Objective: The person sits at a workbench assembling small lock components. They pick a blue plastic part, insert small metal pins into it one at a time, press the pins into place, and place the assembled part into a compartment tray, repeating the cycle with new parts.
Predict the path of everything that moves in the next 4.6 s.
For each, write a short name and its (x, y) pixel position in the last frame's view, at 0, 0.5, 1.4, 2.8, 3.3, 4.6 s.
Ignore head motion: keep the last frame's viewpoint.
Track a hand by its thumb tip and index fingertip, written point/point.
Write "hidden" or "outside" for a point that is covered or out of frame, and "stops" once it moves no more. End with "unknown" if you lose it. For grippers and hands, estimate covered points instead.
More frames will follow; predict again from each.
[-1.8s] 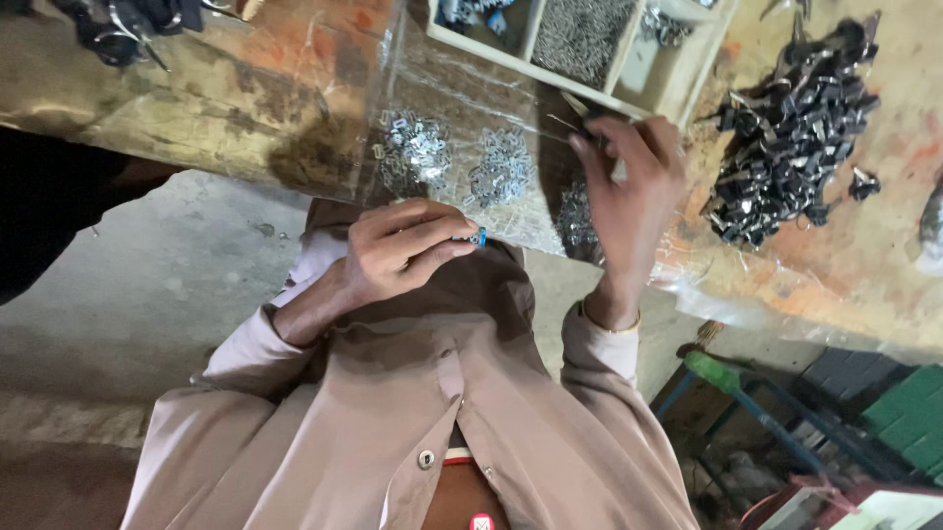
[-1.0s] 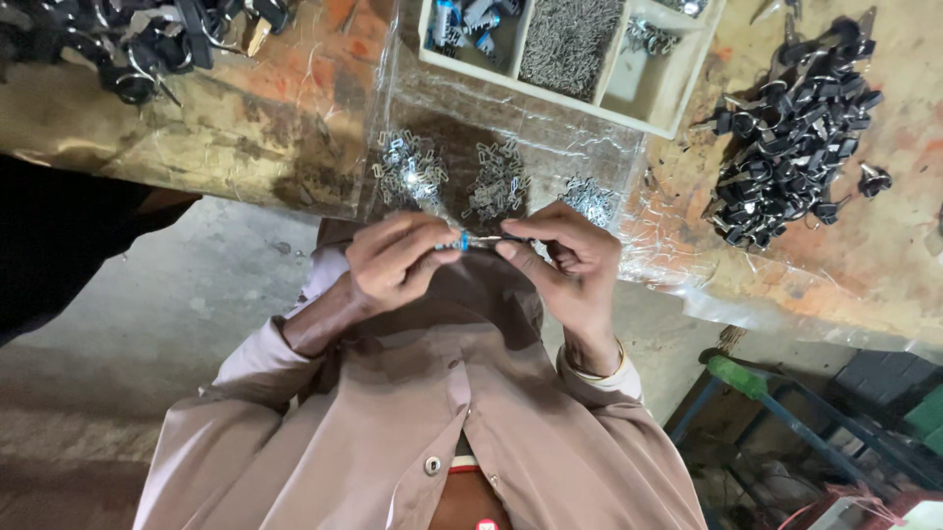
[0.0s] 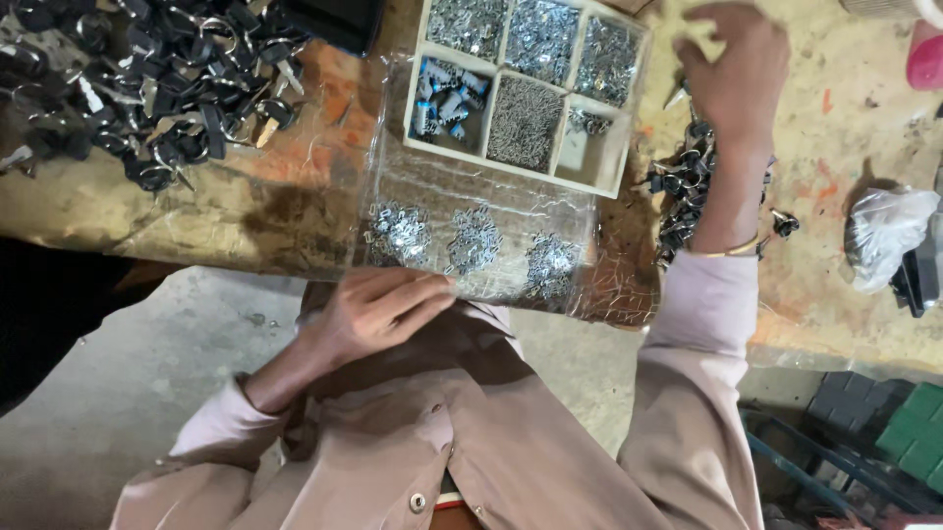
blue-tipped lock cylinder: hidden (455, 101) (508, 109) (506, 118) (508, 121) (516, 108)
small pile of black-headed keys: (693, 184) (721, 189) (725, 172) (678, 213) (674, 201) (679, 142)
left hand: (445, 300)/(439, 283) (437, 134)/(442, 112) (515, 118)/(508, 97) (497, 127)/(501, 110) (501, 130)/(497, 113) (504, 121)/(510, 95)
right hand: (680, 32)/(693, 0) (671, 163)/(683, 149) (684, 207)/(695, 216) (762, 187)/(755, 160) (682, 254)/(750, 230) (539, 125)/(550, 114)

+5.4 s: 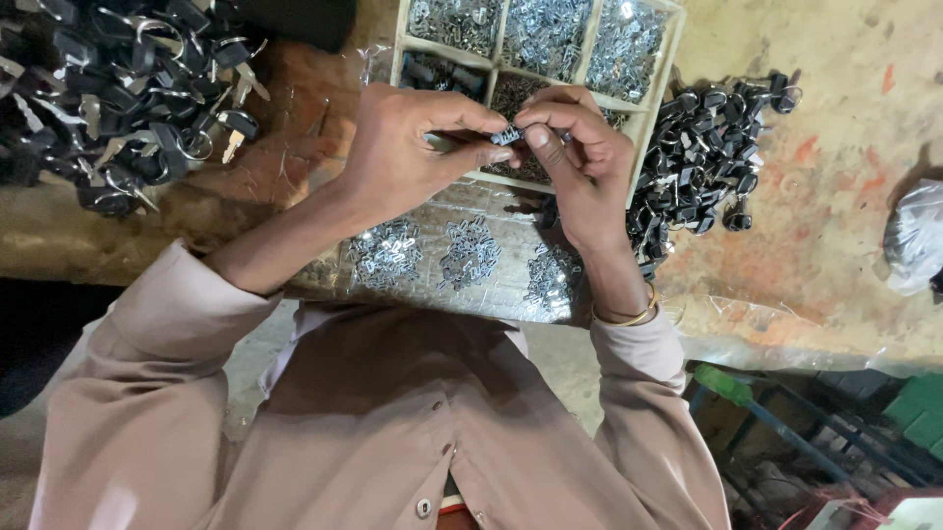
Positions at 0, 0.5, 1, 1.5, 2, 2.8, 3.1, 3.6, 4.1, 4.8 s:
right hand: (528, 131)/(521, 119) (536, 131)/(535, 121) (517, 146)/(515, 127) (516, 151)/(510, 132) (514, 147)/(507, 131) (542, 124)/(548, 119) (537, 127)/(540, 121) (530, 133)/(534, 121) (525, 142)/(529, 123) (518, 143)/(522, 124)

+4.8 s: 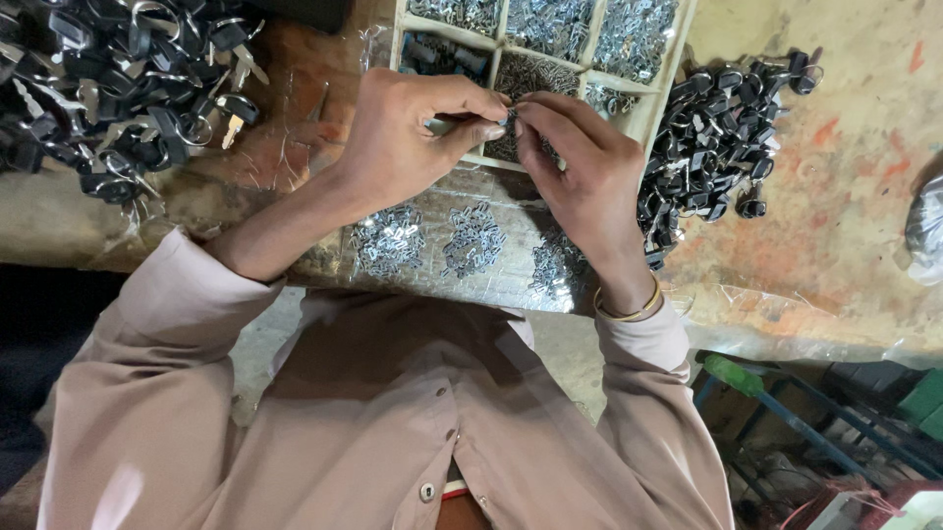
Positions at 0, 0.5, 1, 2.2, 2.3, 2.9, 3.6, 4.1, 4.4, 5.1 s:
blue-tipped lock cylinder: (507, 118) (508, 117) (515, 113) (444, 313) (447, 309) (462, 300) (462, 303) (463, 301) (467, 306) (451, 298)
left hand: (496, 124)/(503, 107) (496, 123)/(504, 105) (503, 116)/(503, 99) (435, 324)/(431, 306) (436, 320)/(435, 303) (449, 312)/(448, 295) (452, 314)/(451, 297) (450, 312)/(449, 296) (450, 318)/(453, 303) (443, 312)/(439, 294)
right hand: (522, 126)/(526, 107) (523, 129)/(526, 106) (582, 133)/(593, 116) (504, 314)/(526, 285) (515, 313)/(517, 301) (483, 310)/(494, 295) (499, 321)/(496, 314) (482, 317)/(485, 309) (476, 317)/(488, 306) (487, 320)/(491, 314)

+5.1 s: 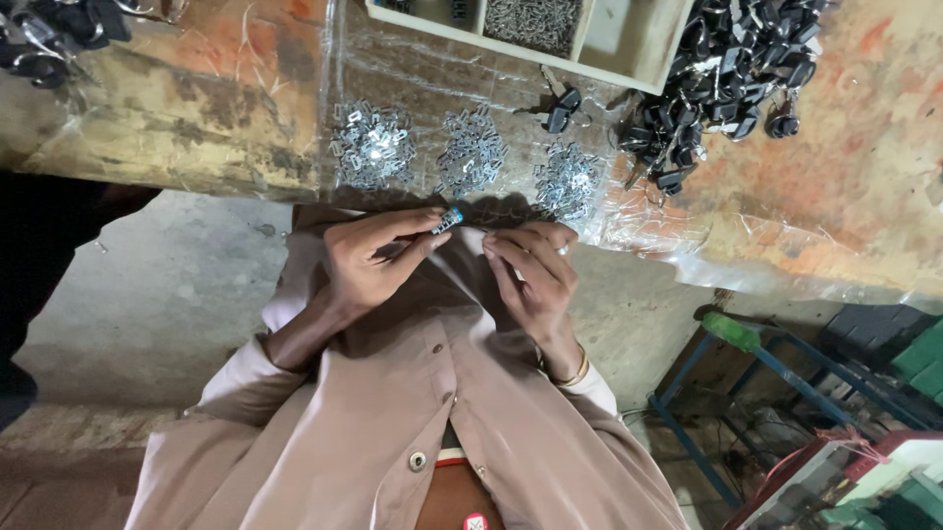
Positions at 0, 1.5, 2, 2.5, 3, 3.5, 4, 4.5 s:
blue-tipped lock cylinder: (446, 221) (396, 212) (427, 213) (416, 212) (449, 218) stops
left hand: (437, 236)/(433, 215) (389, 231)/(379, 210) (420, 233)/(410, 209) (408, 233)/(400, 211) (436, 234)/(432, 212) (431, 233)/(435, 220) (438, 235)/(434, 214) (440, 235)/(434, 215)
right hand: (486, 246)/(490, 238) (433, 235)/(428, 212) (450, 228)/(453, 220) (437, 236)/(444, 213) (471, 237)/(480, 225) (455, 247)/(459, 231) (496, 236)/(529, 197) (493, 244)/(531, 203)

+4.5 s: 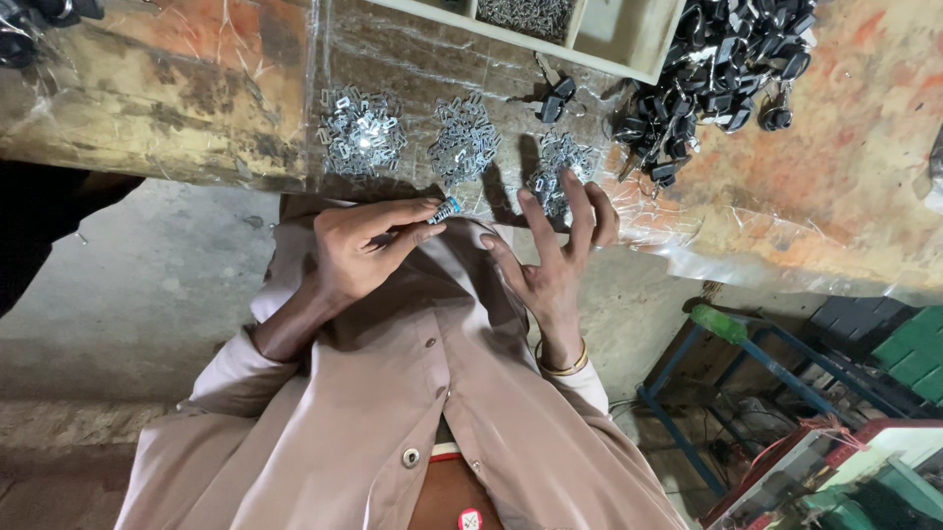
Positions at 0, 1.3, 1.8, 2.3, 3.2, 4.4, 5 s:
black-headed key set: (556, 99) (556, 99) (563, 91) (507, 215) (498, 228) hidden hidden
left hand: (431, 226)/(425, 205) (428, 229)/(434, 215) (427, 234)/(434, 216) (430, 230)/(411, 219) (427, 225)/(372, 221) (407, 213)/(399, 196) outside
right hand: (485, 236)/(524, 193) (450, 233)/(472, 212) (529, 139)/(554, 106) (501, 235)/(536, 216) (500, 231)/(516, 217) unknown

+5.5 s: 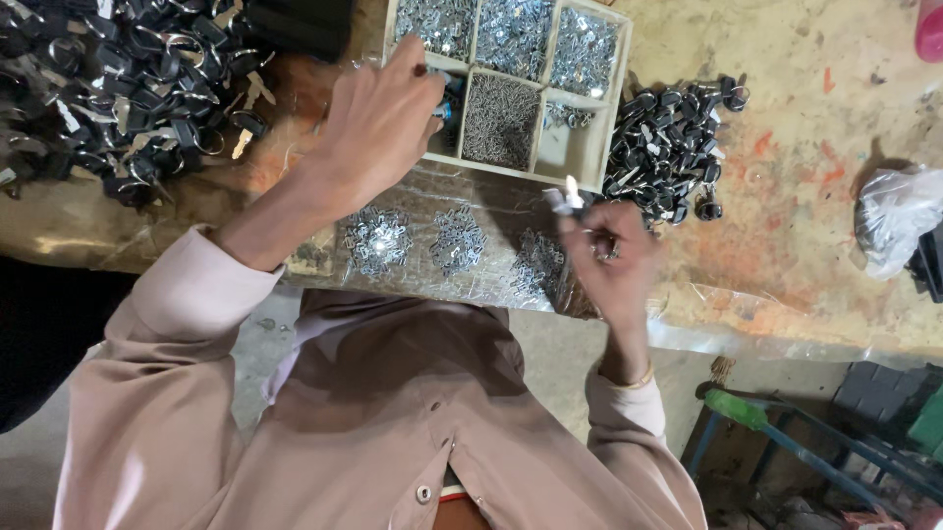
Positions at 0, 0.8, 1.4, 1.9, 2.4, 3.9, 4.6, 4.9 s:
blue-tipped lock cylinder: (443, 109) (492, 116) (489, 119) (486, 124) (489, 128) (485, 132) (494, 121) (493, 119)
black-headed key set: (579, 215) (528, 198) stops
left hand: (430, 117)/(417, 101) (482, 128)/(489, 103) (487, 132)/(485, 107) (485, 133)/(485, 110) (488, 139)/(485, 114) (487, 141)/(483, 114) (484, 133)/(483, 111) (481, 129)/(484, 105)
right hand: (574, 219)/(589, 220) (515, 136)/(523, 125) (516, 123)/(515, 111) (515, 121)/(512, 108) (509, 126)/(503, 120) (501, 129)/(503, 118) (511, 125)/(510, 107) (512, 134)/(518, 121)

